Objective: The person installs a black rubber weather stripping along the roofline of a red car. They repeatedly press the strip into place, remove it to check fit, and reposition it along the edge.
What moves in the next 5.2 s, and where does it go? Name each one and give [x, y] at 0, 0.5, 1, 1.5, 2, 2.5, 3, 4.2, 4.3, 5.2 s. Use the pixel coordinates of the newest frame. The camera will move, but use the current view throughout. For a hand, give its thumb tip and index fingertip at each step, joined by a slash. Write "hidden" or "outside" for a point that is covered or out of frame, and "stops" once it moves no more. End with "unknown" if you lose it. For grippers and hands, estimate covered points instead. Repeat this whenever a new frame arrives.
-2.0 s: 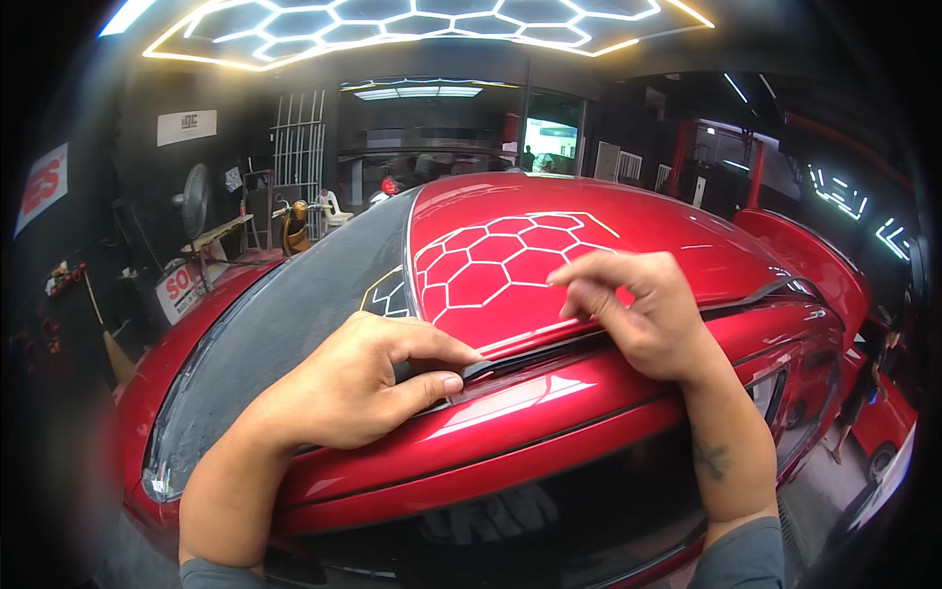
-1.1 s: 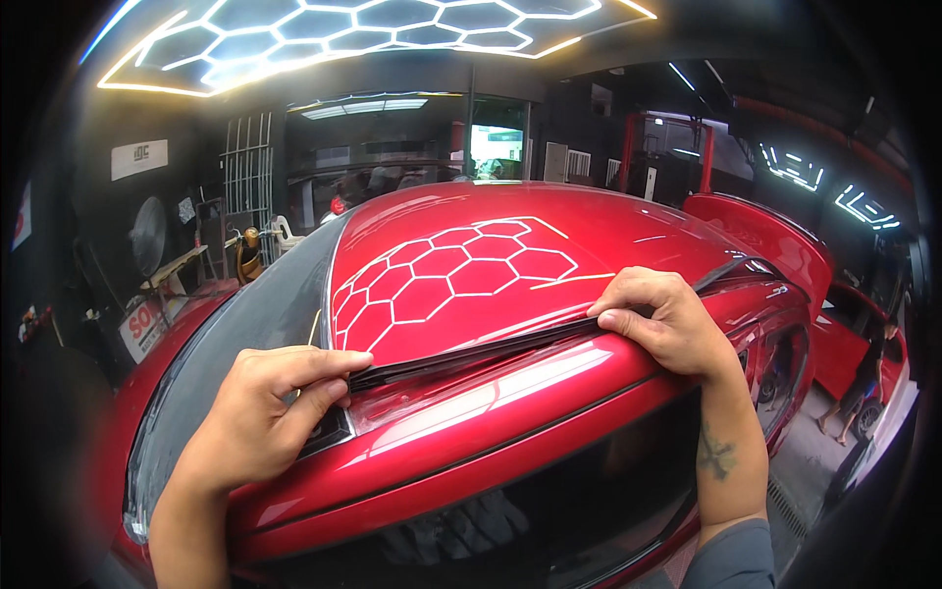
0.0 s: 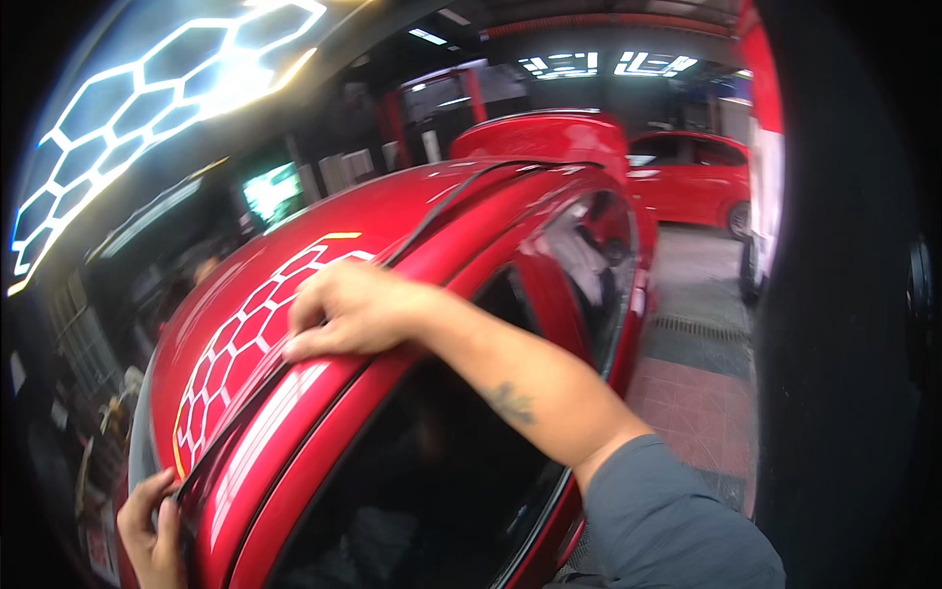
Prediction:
black rubber weather strip: [386, 262] [297, 329] [280, 337] [279, 338] [275, 349] [279, 348] [266, 330] [275, 330] [311, 317] [282, 257]
left hand: [164, 503]/[166, 482] [183, 458]/[191, 440] [191, 470]/[173, 418] [216, 482]/[188, 426] [201, 482]/[197, 445] [206, 477]/[202, 452] [207, 478]/[200, 451] [181, 486]/[193, 463] [169, 469]/[175, 440] [162, 413]/[120, 359]
right hand: [301, 352]/[309, 337] [328, 301]/[331, 296] [331, 308]/[328, 289] [338, 304]/[330, 281] [339, 290]/[327, 277] [330, 283]/[345, 272] [294, 252]/[313, 247] [299, 276]/[324, 264] [299, 274]/[325, 262] [295, 257]/[303, 220]

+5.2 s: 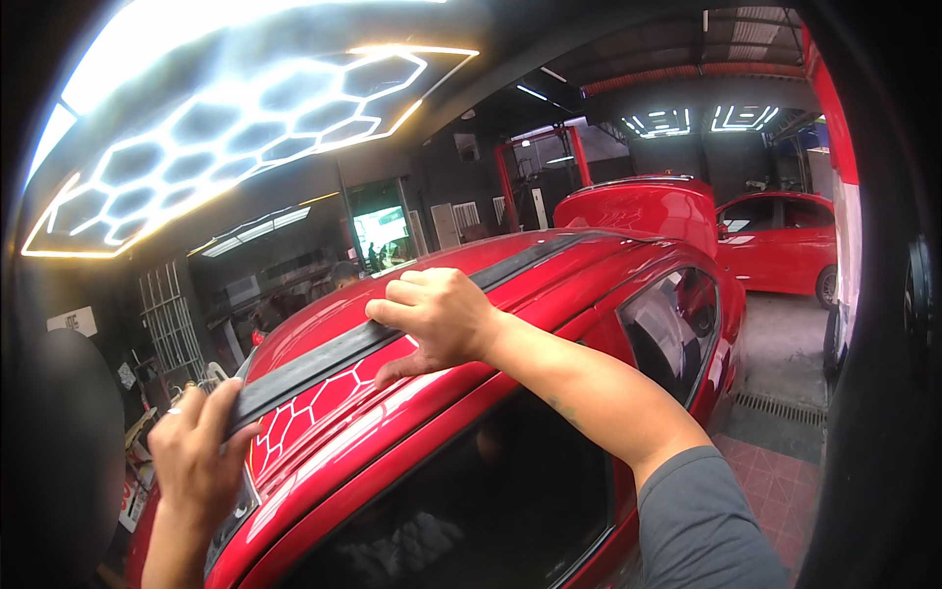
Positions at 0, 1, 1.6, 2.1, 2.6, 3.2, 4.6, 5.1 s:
black rubber weather strip: [368, 337] [621, 268] hidden [880, 239] [815, 353] [782, 403] [518, 277] [509, 288]
left hand: [260, 427]/[231, 383] [399, 498]/[360, 433] outside [768, 255]/[760, 258] [797, 202]/[786, 193] [792, 280]/[779, 265] [261, 490]/[252, 476] [175, 452]/[174, 433]
right hand: [377, 336]/[385, 309] [709, 155]/[705, 163] unknown

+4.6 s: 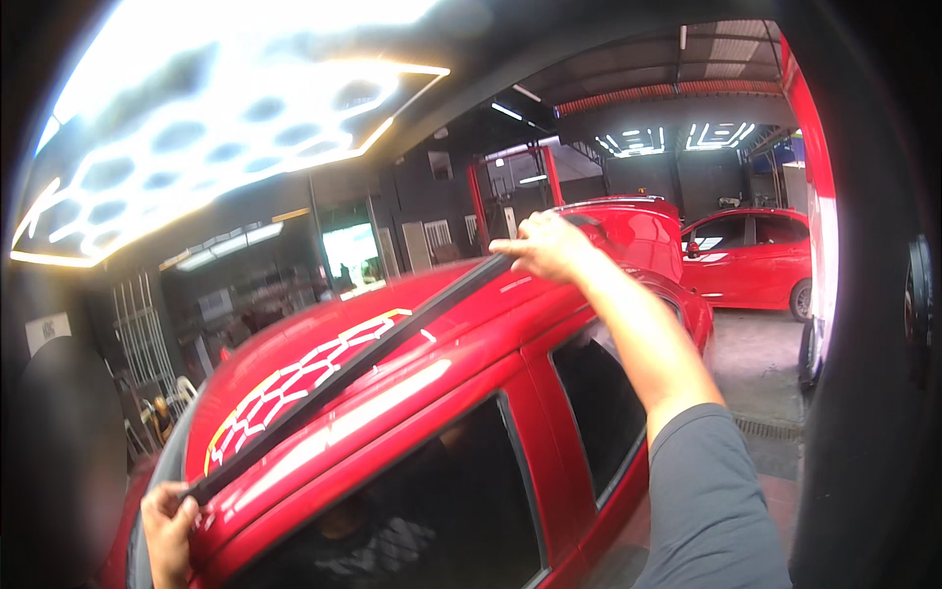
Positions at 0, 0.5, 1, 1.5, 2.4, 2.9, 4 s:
black rubber weather strip: [434, 306] [442, 315] [402, 367] [352, 386] [224, 458] [223, 464] [233, 445]
left hand: [192, 505]/[186, 491] [126, 463]/[126, 445] [187, 467]/[192, 467] [201, 474]/[205, 472] [196, 481]/[202, 479] [200, 509]/[201, 488] [197, 499]/[194, 476]
right hand: [518, 270]/[495, 248] [482, 301]/[462, 281] [514, 294]/[500, 290] [505, 286]/[494, 278] [233, 475]/[211, 459] [238, 472]/[223, 457] [250, 434]/[244, 426]

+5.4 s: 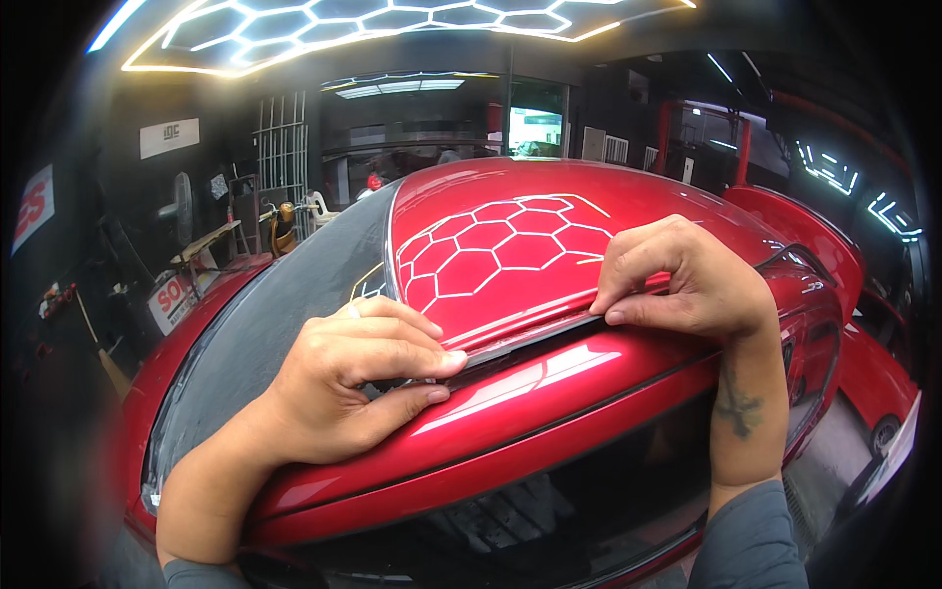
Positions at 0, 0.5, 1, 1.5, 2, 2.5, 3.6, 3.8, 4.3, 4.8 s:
black rubber weather strip: [581, 324] [571, 314] [569, 325] [565, 320] [561, 320] [561, 327] [591, 318] [588, 310] [558, 326] [556, 327]
left hand: [434, 396]/[456, 363] [428, 373]/[444, 341] [425, 390]/[452, 365] [428, 387]/[448, 353] [429, 386]/[445, 351] [422, 393]/[439, 363] [443, 396]/[445, 376] [441, 387]/[449, 365] [434, 412]/[464, 380] [401, 356]/[438, 332]
right hand: [611, 324]/[601, 311] [603, 314]/[594, 298] [606, 326]/[590, 309] [602, 319]/[583, 300] [599, 315]/[581, 297] [601, 327]/[581, 308] [604, 344]/[584, 292] [605, 345]/[578, 296] [602, 336]/[564, 311] [614, 325]/[572, 316]

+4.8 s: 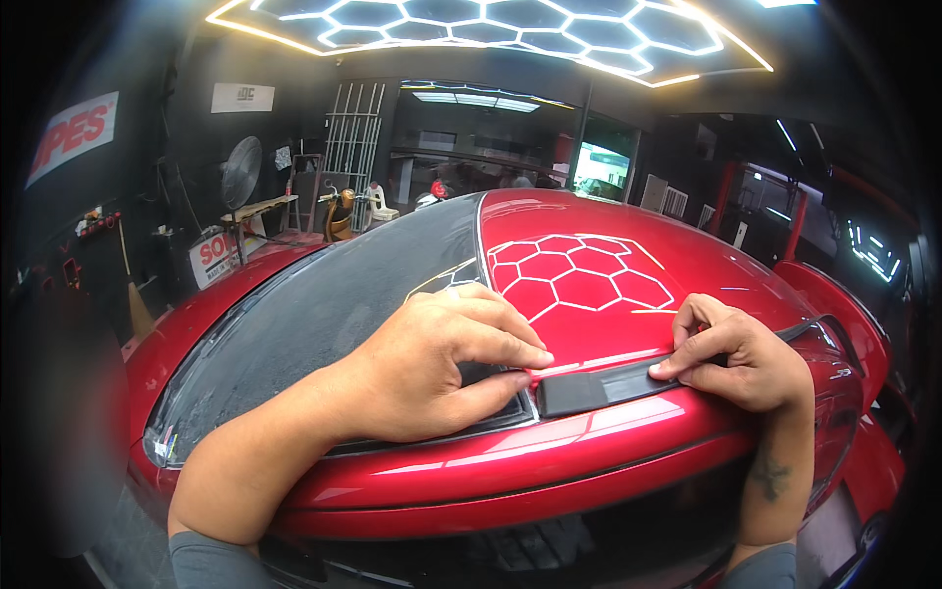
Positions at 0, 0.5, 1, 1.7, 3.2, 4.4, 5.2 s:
black rubber weather strip: [648, 378] [647, 379] [648, 381] [762, 364] hidden hidden [852, 475]
left hand: [503, 379]/[547, 363] [525, 391]/[552, 358] [526, 417]/[554, 364] [514, 336]/[530, 303] outside [824, 541]/[821, 539] [844, 455]/[845, 464]
right hand: [687, 384]/[657, 370] [688, 384]/[656, 368] [683, 386]/[654, 373] [787, 382]/[807, 364] unknown

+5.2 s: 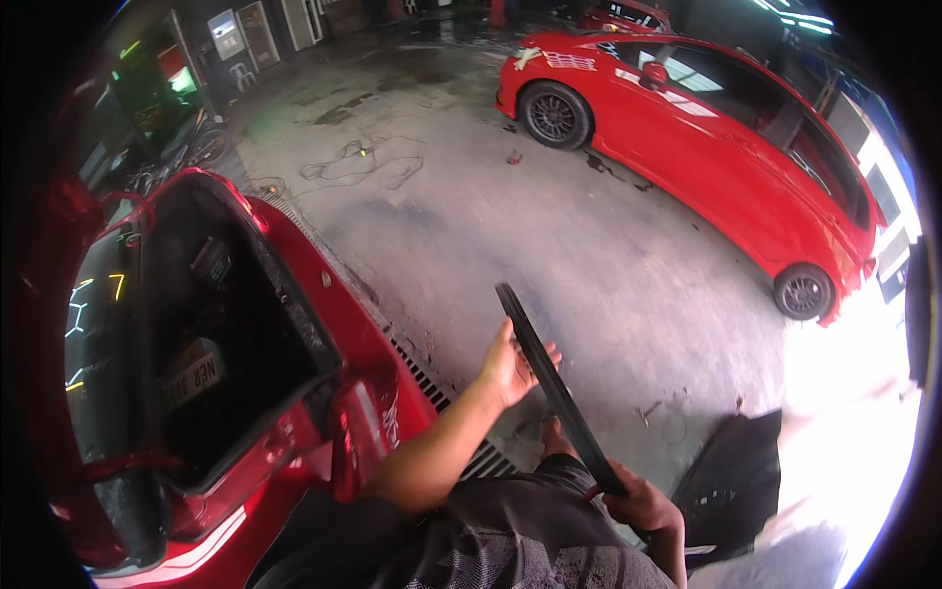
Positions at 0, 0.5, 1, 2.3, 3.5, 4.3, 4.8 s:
black rubber weather strip: [564, 405] [467, 182] [398, 111] [227, 146] [152, 211] [170, 172] [227, 145]
left hand: [510, 320]/[539, 339] [457, 153]/[454, 155] [390, 96]/[393, 96] [238, 118]/[241, 120] [166, 169]/[171, 170] [183, 166]/[182, 171] [247, 133]/[240, 142]
right hand: [605, 501]/[599, 458] [574, 289]/[582, 304] [462, 161]/[474, 177] [293, 131]/[296, 129] [216, 179]/[218, 183] [210, 173]/[207, 179] [259, 148]/[259, 154]

